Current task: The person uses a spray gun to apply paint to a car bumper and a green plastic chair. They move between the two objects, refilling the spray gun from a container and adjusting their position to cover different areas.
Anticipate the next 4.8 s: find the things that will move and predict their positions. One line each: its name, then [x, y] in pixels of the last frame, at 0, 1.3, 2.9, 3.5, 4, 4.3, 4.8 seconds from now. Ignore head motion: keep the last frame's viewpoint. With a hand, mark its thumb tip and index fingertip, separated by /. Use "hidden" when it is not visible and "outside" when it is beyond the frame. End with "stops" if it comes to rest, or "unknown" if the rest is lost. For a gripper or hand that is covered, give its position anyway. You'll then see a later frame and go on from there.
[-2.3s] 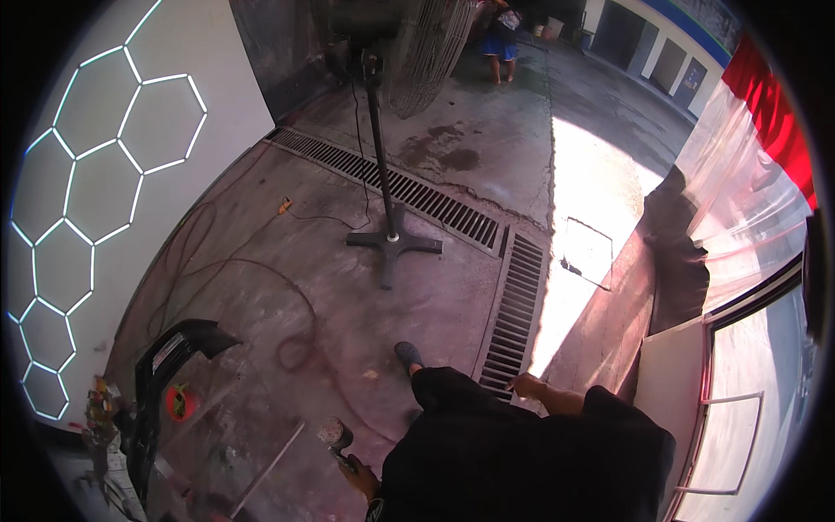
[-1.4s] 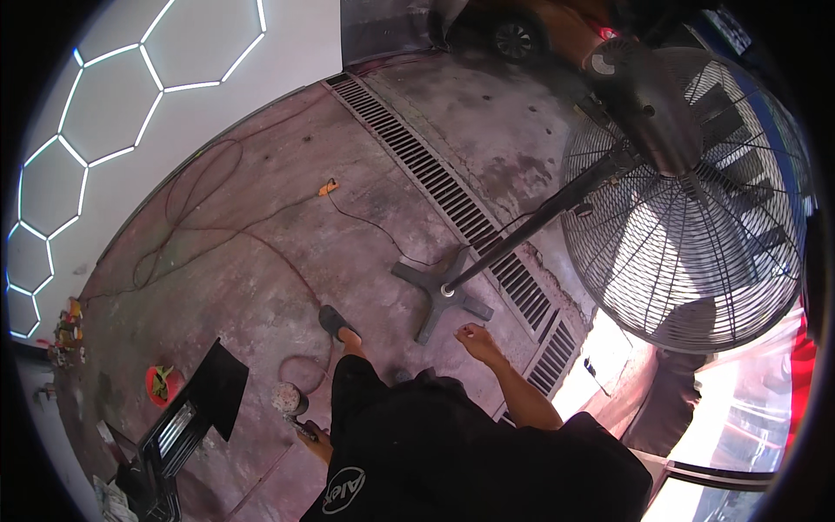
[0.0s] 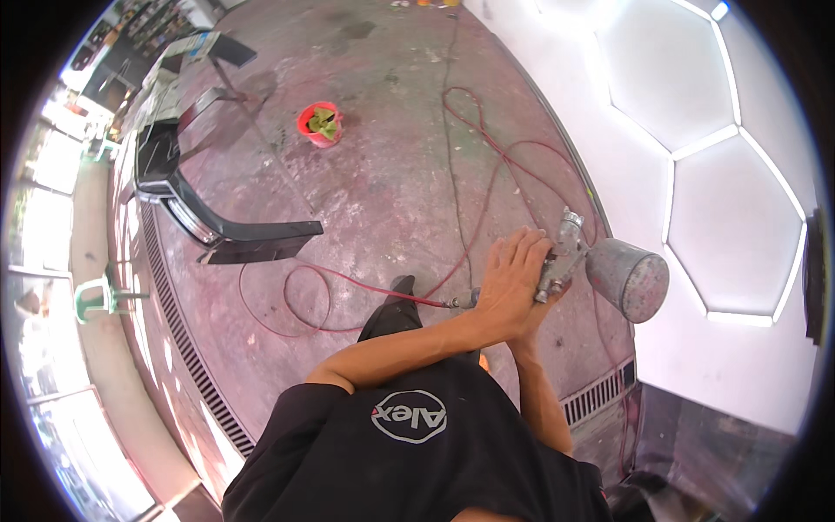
metal spray gun with paint cup: [564, 265] outside [217, 7] [209, 26] [200, 29] stops
round paint-spattered cup lid: [646, 288] outside outside [189, 14] hidden hidden hidden
red air hose: [378, 290] [425, 43] [220, 22] [211, 28] [209, 34] stops
left hand: [562, 289]/[544, 235] [416, 63]/[410, 68] [255, 12]/[257, 12] [237, 23]/[238, 24] [239, 37]/[239, 43] [267, 55]/[270, 58] [295, 60]/[299, 66]
right hand: [501, 285]/[530, 255] outside [217, 6]/[220, 14] [202, 22]/[209, 26] [197, 32]/[206, 36] stops

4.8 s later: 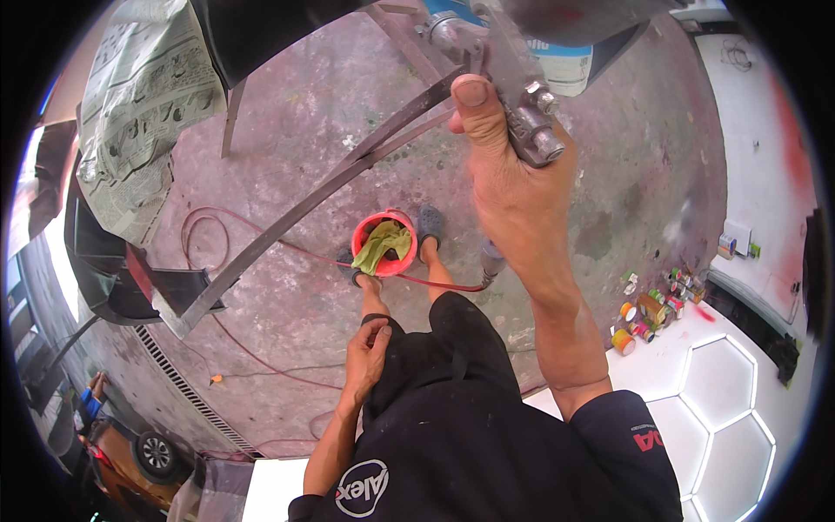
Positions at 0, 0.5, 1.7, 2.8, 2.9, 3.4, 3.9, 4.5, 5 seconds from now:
metal spray gun with paint cup: [511, 76] [415, 134] [391, 136] [477, 102] [471, 99] [447, 89] [499, 65] [523, 63] [503, 69]
red air hose: [342, 265] [304, 280] [269, 318] [319, 318] [322, 315] [327, 302] [344, 305] [347, 316] [307, 320]
left hand: [386, 329]/[386, 322] [389, 328]/[388, 324] [384, 334]/[385, 330] [454, 254]/[467, 228] [453, 251]/[466, 227] [451, 246]/[451, 211] [384, 308]/[385, 297] [389, 308]/[391, 300] [417, 275]/[427, 253]
right hand: [463, 77]/[460, 121] [354, 176]/[383, 156] [327, 178]/[356, 172] [397, 145]/[404, 138] [389, 144]/[402, 139] [387, 118]/[410, 145] [430, 85]/[446, 106] [461, 74]/[463, 95] [433, 93]/[442, 111]

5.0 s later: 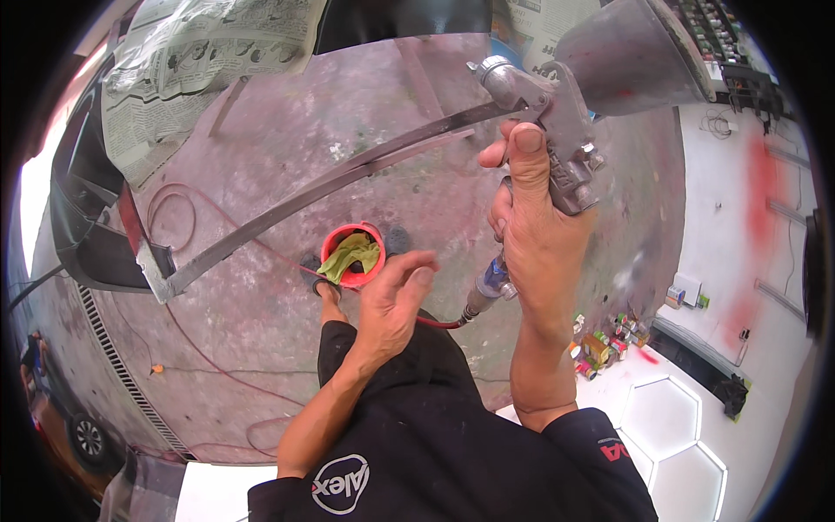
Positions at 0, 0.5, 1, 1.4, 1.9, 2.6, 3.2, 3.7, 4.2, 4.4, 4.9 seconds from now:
metal spray gun with paint cup: [564, 123] [549, 124] [586, 112] [585, 114] [411, 137] [591, 113] [529, 91] [578, 85] [549, 75] [614, 86] [471, 59]
round paint-spattered cup lid: [685, 47] [673, 51] [694, 71] [689, 61] outside [703, 52] [671, 8] [700, 21] outside [714, 32] outside
red air hose: [346, 290] [386, 294] [452, 295] [411, 290] [362, 308] [381, 304] [378, 305] [374, 304] [374, 302] [379, 301] [366, 303]
left hand: [423, 274]/[431, 257] [484, 248]/[494, 222] [440, 268]/[436, 242] [391, 289]/[392, 271] [382, 297]/[380, 281] [387, 299]/[386, 285] [379, 298]/[380, 286] [381, 298]/[380, 286] [377, 293]/[377, 281] [379, 292]/[381, 280] [373, 292]/[372, 279]
right hand: [524, 125]/[502, 138] [514, 126]/[494, 138] [554, 109]/[535, 127] [549, 110]/[532, 127] [359, 159]/[370, 177] [552, 109]/[526, 148] [483, 95]/[468, 133] [536, 81]/[517, 103] [500, 76]/[485, 103] [583, 82]/[555, 116] [409, 77]/[410, 85]

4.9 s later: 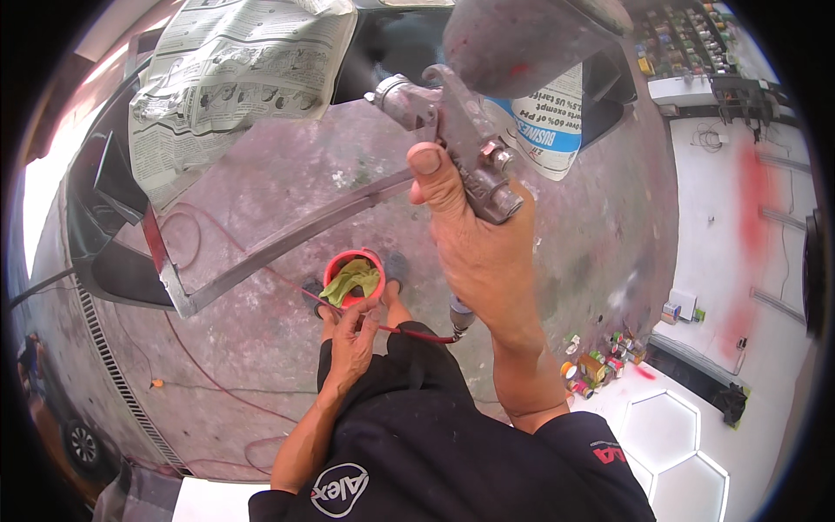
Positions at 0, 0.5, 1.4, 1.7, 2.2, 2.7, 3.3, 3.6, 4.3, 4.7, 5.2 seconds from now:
metal spray gun with paint cup: [465, 128] [593, 118] [588, 92] [607, 85] [491, 14] outside [624, 36] [605, 24] [610, 87] [554, 144] [535, 154]
round paint-spattered cup lid: [605, 13] [688, 59] [683, 27] [691, 19] hidden hidden hidden hidden hidden [689, 65] hidden
red air hose: [370, 325] [376, 318] [372, 316] [369, 311] [360, 306] [361, 305] [360, 300] [361, 297] [364, 289] [368, 283] [392, 298]
left hand: [377, 314]/[376, 303] [383, 313]/[383, 302] [380, 304]/[379, 295] [379, 300]/[378, 292] [368, 299]/[370, 290] [370, 294]/[369, 285] [366, 293]/[369, 284] [367, 295]/[368, 286] [367, 299]/[368, 292] [366, 306]/[366, 298] [367, 317]/[366, 307]
right hand: [417, 149]/[416, 146] [561, 120]/[542, 150] [558, 89]/[535, 112] [574, 78]/[551, 112] [435, 30]/[437, 76] outside/[487, 40] [588, 15]/[574, 63] outside/[547, 34] [577, 87]/[558, 127] [510, 155]/[498, 157] [495, 164]/[480, 183]

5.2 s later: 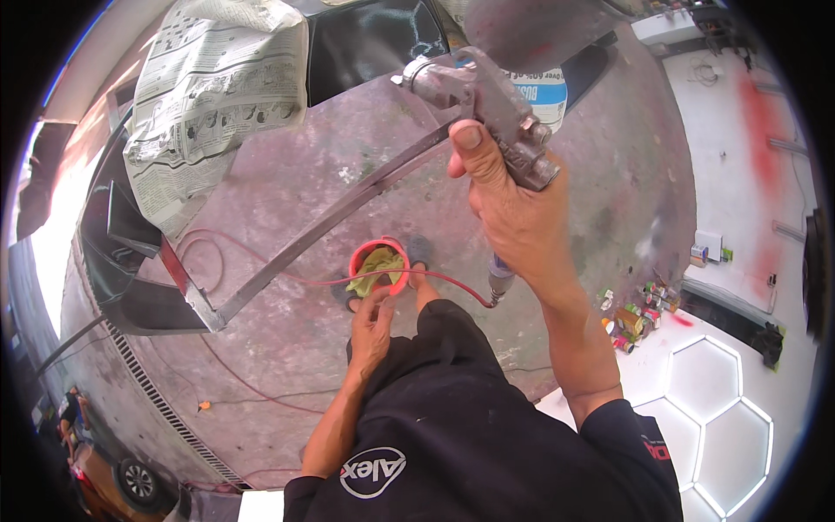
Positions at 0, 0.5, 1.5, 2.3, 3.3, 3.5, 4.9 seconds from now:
metal spray gun with paint cup: [498, 107] [490, 117] [436, 277] [537, 477] [457, 489] [475, 490] [608, 405]
round paint-spattered cup lid: hidden hidden [552, 256] [634, 494] outside outside [649, 446]
red air hose: [389, 271] [376, 276] [312, 344] [373, 516] [395, 504] [423, 510] [594, 437]
left hand: [391, 301]/[389, 292] [393, 308]/[391, 298] [422, 351]/[373, 294] [510, 485]/[534, 471] [446, 498]/[456, 486] [459, 501]/[474, 490] [600, 414]/[606, 408]
right hand: [457, 126]/[456, 147] [442, 138]/[443, 136] [417, 315]/[414, 273] outside/[607, 480] outside outside [647, 448]/[654, 439]

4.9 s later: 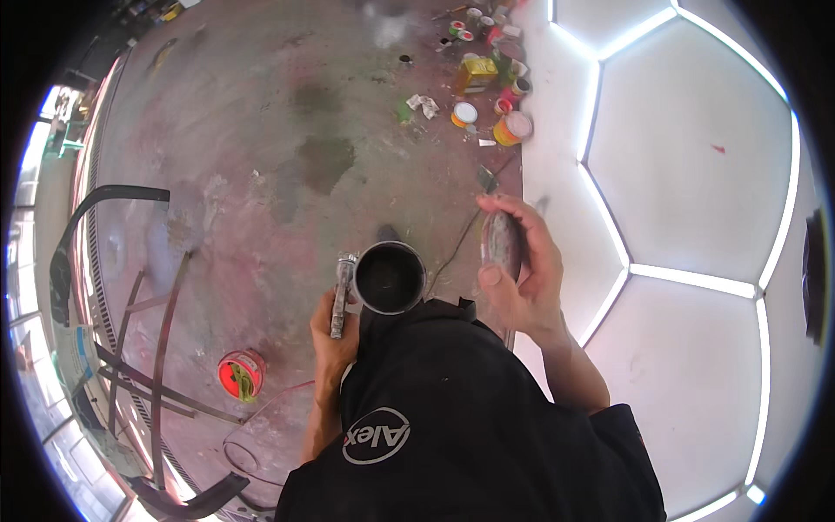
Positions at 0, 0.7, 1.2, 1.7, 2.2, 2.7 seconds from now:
metal spray gun with paint cup: [350, 287] [318, 280] [274, 435] outside outside outside
round paint-spattered cup lid: [501, 251] [296, 245] [250, 403] outside outside outside
red air hose: [267, 405] [312, 414] [291, 462] outside outside outside
left hand: [353, 313]/[351, 296] [339, 294]/[305, 282] [298, 432]/[281, 439] outside outside outside
right hand: [487, 269]/[501, 208] [328, 271]/[260, 236] [234, 490]/[173, 462] outside outside outside

